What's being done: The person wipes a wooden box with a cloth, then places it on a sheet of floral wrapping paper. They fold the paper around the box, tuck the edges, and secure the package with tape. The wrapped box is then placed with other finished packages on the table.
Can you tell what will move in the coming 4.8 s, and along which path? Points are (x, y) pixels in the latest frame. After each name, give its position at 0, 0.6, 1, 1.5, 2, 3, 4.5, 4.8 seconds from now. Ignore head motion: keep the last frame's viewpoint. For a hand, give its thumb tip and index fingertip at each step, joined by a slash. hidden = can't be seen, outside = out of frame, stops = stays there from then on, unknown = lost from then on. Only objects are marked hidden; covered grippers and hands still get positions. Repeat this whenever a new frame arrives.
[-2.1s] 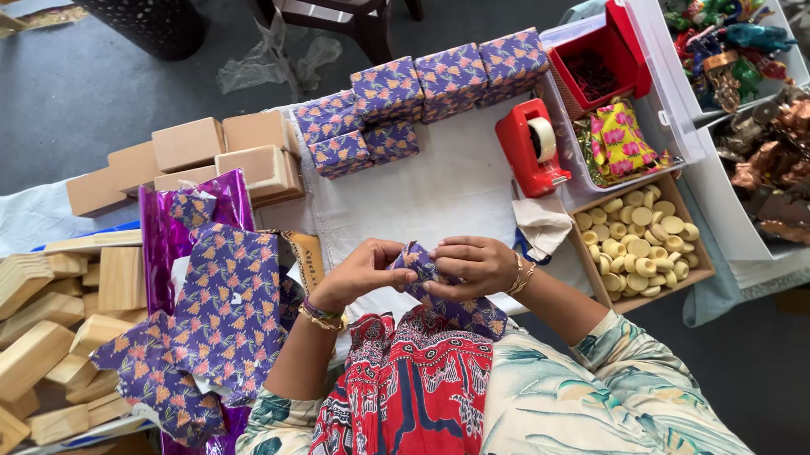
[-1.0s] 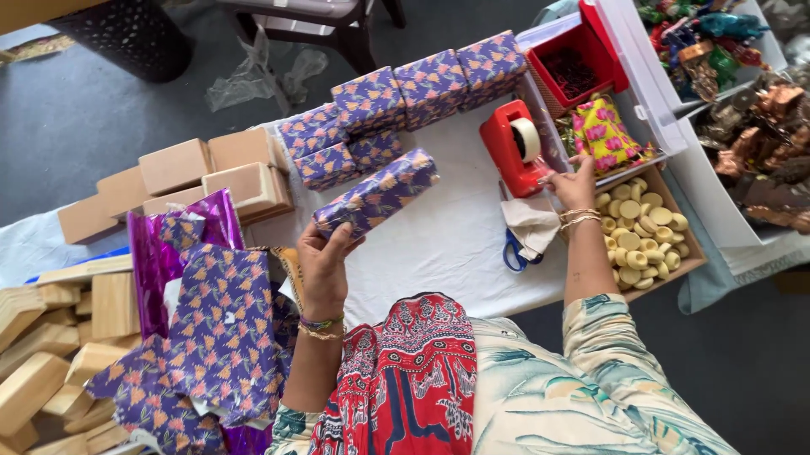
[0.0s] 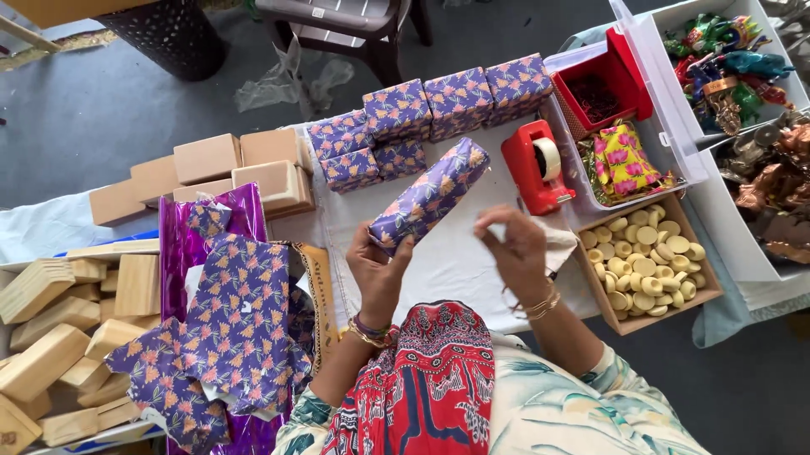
block wrapped in purple floral paper: (429, 195) (439, 201) (442, 199) (438, 246) (437, 255) (421, 242) (423, 246) (419, 250)
left hand: (411, 239)/(395, 225) (423, 247)/(408, 238) (430, 247)/(411, 234) (437, 275)/(396, 211) (431, 283)/(429, 246) (418, 244)/(390, 212) (420, 242)/(409, 213) (410, 243)/(402, 213)
right hand: (471, 234)/(477, 227) (433, 231)/(455, 220) (465, 199)/(478, 217) (432, 253)/(436, 225) (439, 258)/(434, 237) (425, 249)/(423, 233) (431, 244)/(434, 238) (427, 243)/(427, 241)

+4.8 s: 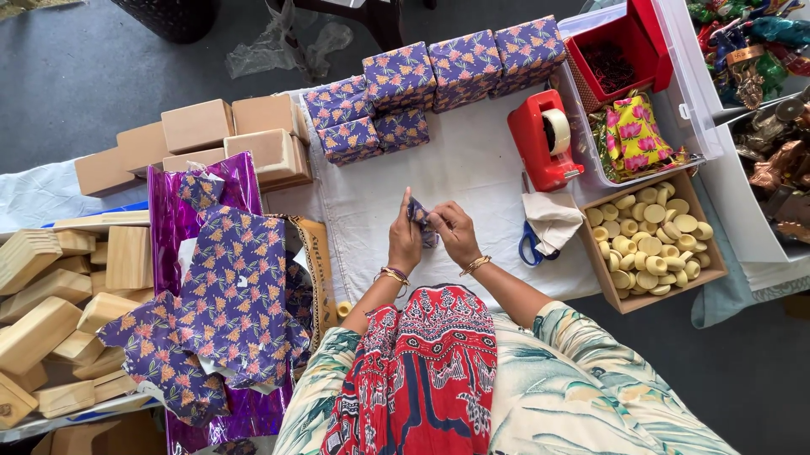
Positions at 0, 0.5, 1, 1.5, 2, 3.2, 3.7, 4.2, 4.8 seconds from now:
block wrapped in purple floral paper: (423, 224) (426, 220) (439, 225) (432, 229) (432, 233) (431, 229) (438, 235) (435, 235) (431, 231)
left hand: (414, 216)/(405, 185) (419, 216)/(400, 185) (433, 215)/(423, 184) (422, 210)/(434, 201) (423, 211)/(434, 205) (431, 221)/(434, 216) (431, 242)/(439, 222) (428, 247)/(426, 222) (418, 235)/(423, 222)
right hand: (430, 217)/(431, 214) (427, 222)/(437, 209) (439, 211)/(440, 200) (441, 220)/(439, 208) (434, 230)/(432, 213) (437, 236)/(438, 221) (441, 237)/(443, 218) (444, 240)/(443, 232) (439, 239)/(437, 220)

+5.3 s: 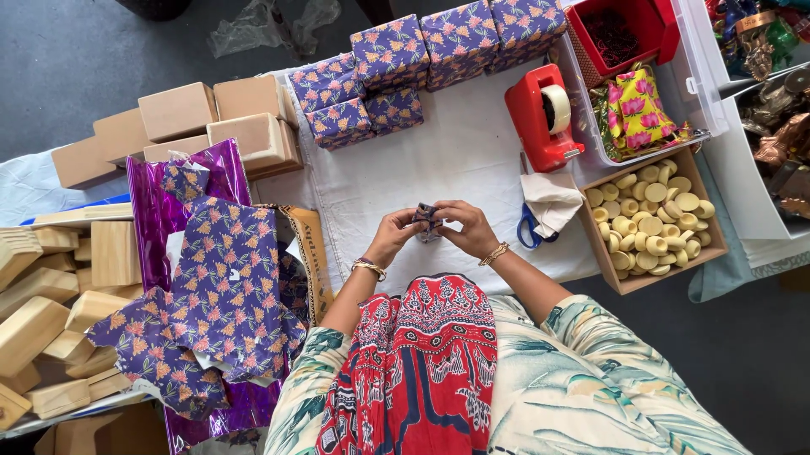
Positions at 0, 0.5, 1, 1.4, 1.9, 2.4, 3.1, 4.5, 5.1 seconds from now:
block wrapped in purple floral paper: (427, 222) (426, 223) (433, 227) (431, 228) (431, 229) (437, 224) (437, 230) (448, 199) (427, 179)
left hand: (424, 225)/(428, 213) (424, 219)/(430, 208) (431, 225)/(430, 218) (420, 241)/(425, 207) (426, 233)/(431, 209) (432, 232)/(437, 226) (433, 246)/(440, 242) (442, 231)/(449, 225) (426, 208)/(403, 192)
right hand: (435, 231)/(434, 215) (436, 232)/(432, 219) (436, 225)/(435, 209) (439, 224)/(442, 219) (441, 228)/(442, 225) (443, 236)/(443, 229) (443, 238)/(437, 214) (569, 138)/(572, 138) (575, 153)/(599, 136)

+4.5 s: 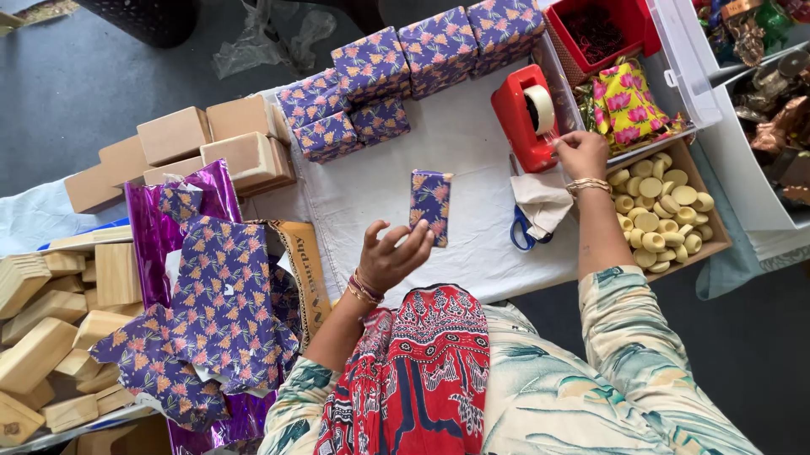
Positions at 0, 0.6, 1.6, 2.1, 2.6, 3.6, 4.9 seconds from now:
block wrapped in purple floral paper: (429, 209) (400, 192) (413, 191) (413, 190) (433, 199) (413, 216) (367, 113)
left hand: (426, 241)/(431, 235) (403, 219)/(378, 206) (397, 222)/(384, 217) (407, 225)/(391, 219) (426, 237)/(405, 221) (390, 219)/(399, 212) (326, 157)/(315, 154)
right hand: (555, 140)/(559, 140) (562, 155)/(585, 136) (420, 245)/(424, 237) (415, 227)/(419, 216) (433, 227)/(457, 145) (435, 212)/(430, 202) (381, 105)/(389, 108)

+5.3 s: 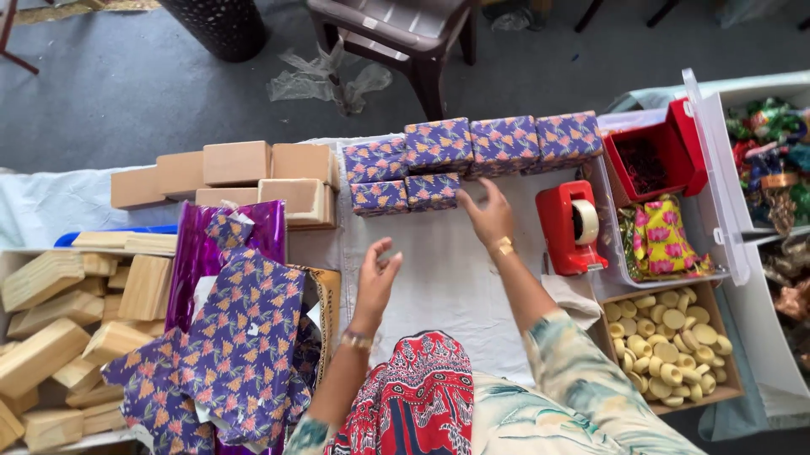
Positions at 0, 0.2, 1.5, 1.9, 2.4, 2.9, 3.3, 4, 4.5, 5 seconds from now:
white wiping cloth: (573, 298) (573, 298) (528, 300) (506, 295) (506, 305) (484, 340) (490, 342) (488, 346) (505, 331) (516, 292)
plain wooden block: (146, 288) (146, 288) (357, 301) (495, 316) (502, 338) (464, 299) (474, 301) (472, 299) (484, 309) (495, 316)
left hand: (397, 256)/(388, 241) (343, 293)/(334, 273) (377, 320)/(364, 278) (492, 326)/(486, 301) (504, 331)/(494, 301) (445, 296)/(471, 283) (454, 296)/(485, 289) (458, 300)/(479, 284) (470, 304)/(499, 297) (473, 304)/(502, 299)
right hand: (459, 197)/(478, 185) (502, 272)/(520, 241) (531, 303)/(525, 287) (503, 303)/(502, 293) (503, 308)/(517, 301) (484, 344)/(490, 324) (480, 362)/(491, 335) (476, 347)/(486, 333) (491, 319)/(503, 304) (503, 285)/(509, 285)

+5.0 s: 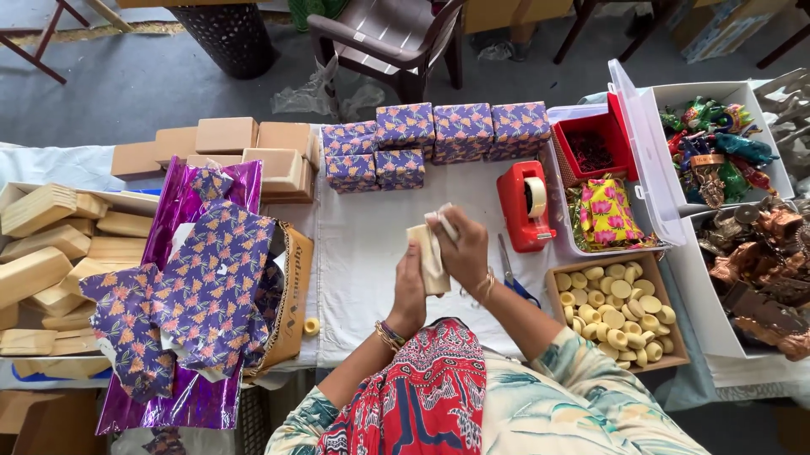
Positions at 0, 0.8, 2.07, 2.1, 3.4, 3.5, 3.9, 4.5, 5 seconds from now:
white wiping cloth: (442, 227) (437, 222) (430, 282) (432, 280) (438, 256) (448, 232) (454, 240) (446, 259) (430, 259)
plain wooden block: (428, 258) (425, 259) (425, 251) (426, 250) (436, 274) (435, 271) (443, 279) (431, 284) (418, 279)
left hand: (408, 243)/(437, 247) (405, 244)/(435, 249) (409, 249)/(432, 239) (407, 252)/(427, 239) (417, 268)/(436, 250) (432, 265)/(436, 248) (459, 292)/(442, 265) (454, 284)/(432, 266) (443, 275)/(422, 260)
right hand: (430, 219)/(436, 222) (422, 224)/(431, 219) (429, 263)/(435, 254) (423, 277)/(424, 269) (428, 236)/(436, 232) (443, 216)/(445, 217) (446, 238)/(445, 232) (443, 255)/(442, 249) (427, 253)/(426, 247)

